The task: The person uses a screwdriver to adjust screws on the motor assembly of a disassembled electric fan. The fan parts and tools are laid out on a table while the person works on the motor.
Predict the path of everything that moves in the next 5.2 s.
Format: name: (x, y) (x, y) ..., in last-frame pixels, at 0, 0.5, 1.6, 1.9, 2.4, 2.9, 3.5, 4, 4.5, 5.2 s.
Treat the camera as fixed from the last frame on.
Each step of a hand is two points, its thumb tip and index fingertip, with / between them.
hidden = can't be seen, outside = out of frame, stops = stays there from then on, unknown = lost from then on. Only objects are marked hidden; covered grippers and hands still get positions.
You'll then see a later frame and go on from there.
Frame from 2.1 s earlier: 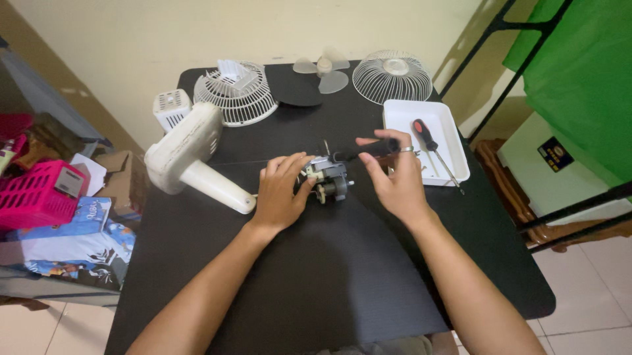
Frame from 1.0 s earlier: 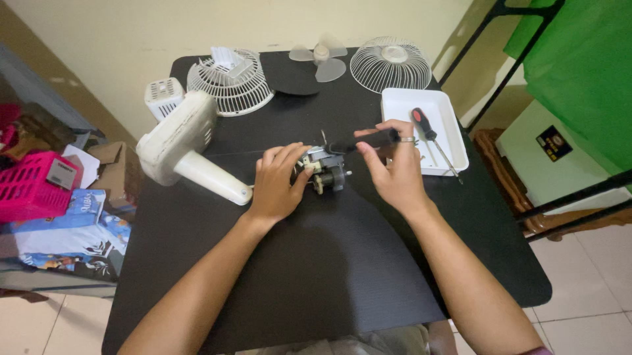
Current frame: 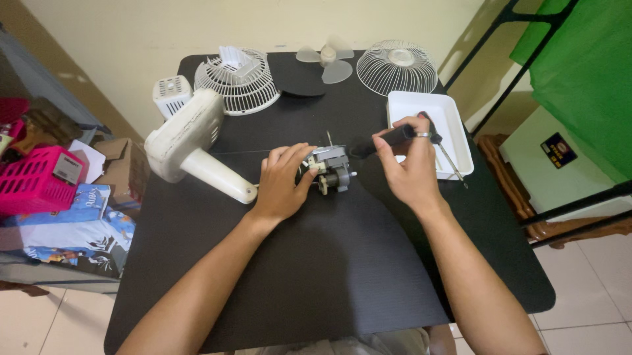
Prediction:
black cleaning brush: (384, 140) (373, 143) (358, 149) (356, 151) (353, 151) (354, 151) stops
right hand: (379, 142)/(399, 126) (371, 146)/(391, 129) (358, 155)/(376, 138) (356, 155)/(373, 139) (356, 157)/(373, 141) (356, 155)/(373, 140) (355, 156)/(371, 142) (356, 155)/(373, 140) (358, 151)/(377, 136) (354, 155)/(372, 141)

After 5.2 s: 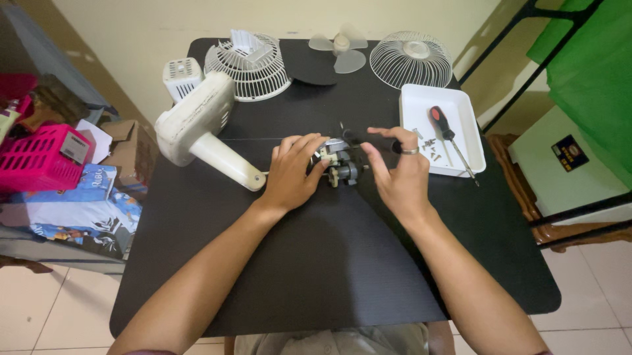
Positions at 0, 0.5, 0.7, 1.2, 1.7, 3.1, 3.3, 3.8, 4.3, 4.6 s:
black cleaning brush: (373, 143) (364, 151) (359, 152) (359, 149) (360, 148) (391, 144) (390, 145) (387, 146) (382, 145) (375, 147)
right hand: (368, 147)/(389, 134) (352, 155)/(367, 141) (347, 158)/(361, 145) (346, 151)/(360, 140) (347, 151)/(362, 141) (384, 138)/(393, 136) (382, 139)/(391, 139) (380, 140)/(389, 138) (373, 142)/(382, 136) (367, 148)/(377, 139)

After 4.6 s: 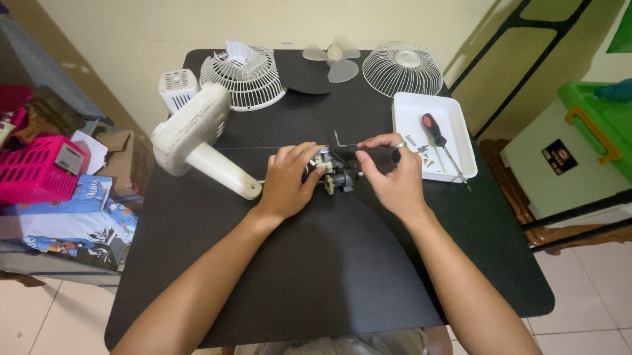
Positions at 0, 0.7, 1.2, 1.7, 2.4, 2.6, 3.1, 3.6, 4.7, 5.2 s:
black cleaning brush: (367, 154) (359, 155) (353, 158) (354, 158) (357, 155) (362, 158) (357, 154) (353, 156) (371, 147) (373, 147)
right hand: (360, 155)/(369, 146) (352, 159)/(368, 145) (349, 161)/(364, 150) (349, 161)/(364, 149) (352, 158)/(368, 147) (352, 159)/(367, 147) (350, 159)/(363, 146) (344, 162)/(357, 148) (365, 147)/(377, 136) (365, 147)/(377, 137)

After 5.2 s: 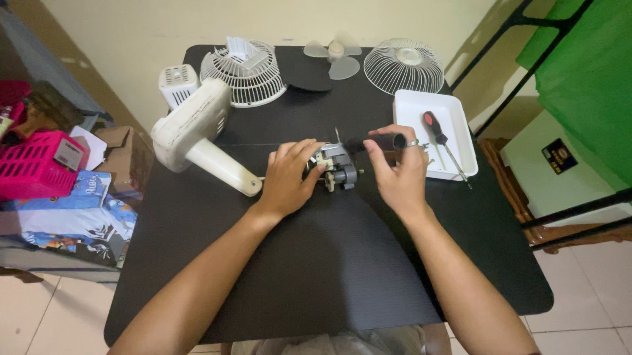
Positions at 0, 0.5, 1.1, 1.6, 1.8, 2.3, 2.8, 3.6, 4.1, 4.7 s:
black cleaning brush: (376, 143) (387, 141) (389, 142) (377, 146) (375, 143) (363, 150) stops
right hand: (368, 143)/(380, 133) (379, 138)/(392, 132) (383, 136)/(394, 132) (369, 145)/(381, 133) (369, 147)/(381, 133) (358, 154)/(369, 140) (354, 156)/(365, 141) (354, 155)/(364, 142) (351, 156)/(364, 143) (348, 157)/(362, 144)

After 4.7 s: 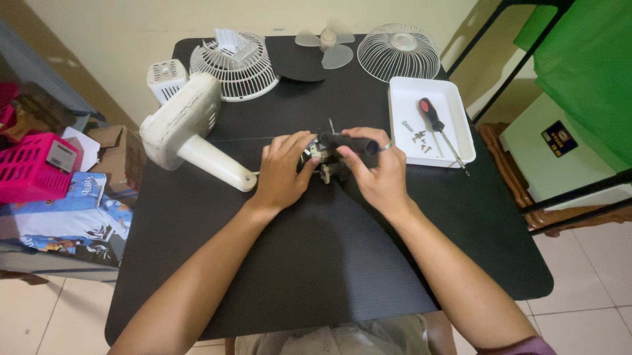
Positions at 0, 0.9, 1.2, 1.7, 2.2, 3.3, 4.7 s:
black cleaning brush: (351, 143) (351, 145) (349, 145) (355, 140) (355, 138) (352, 143) (384, 135)
right hand: (340, 149)/(354, 134) (342, 148)/(355, 135) (341, 148)/(354, 134) (350, 142)/(361, 130) (349, 141)/(360, 127) (345, 146)/(355, 132) (376, 131)/(387, 124)

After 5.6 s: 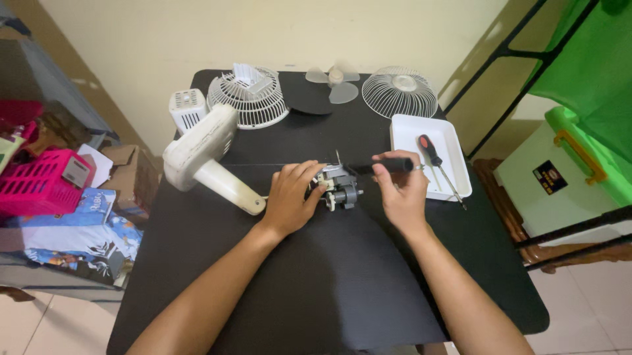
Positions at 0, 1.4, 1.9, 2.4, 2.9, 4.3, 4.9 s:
black cleaning brush: (381, 166) (366, 173) (367, 172) (363, 177) (365, 180) (378, 174) (356, 180)
right hand: (377, 167)/(388, 157) (363, 179)/(371, 164) (364, 179)/(374, 165) (360, 180)/(372, 169) (362, 181)/(371, 169) (372, 174)/(381, 164) (353, 185)/(363, 170)

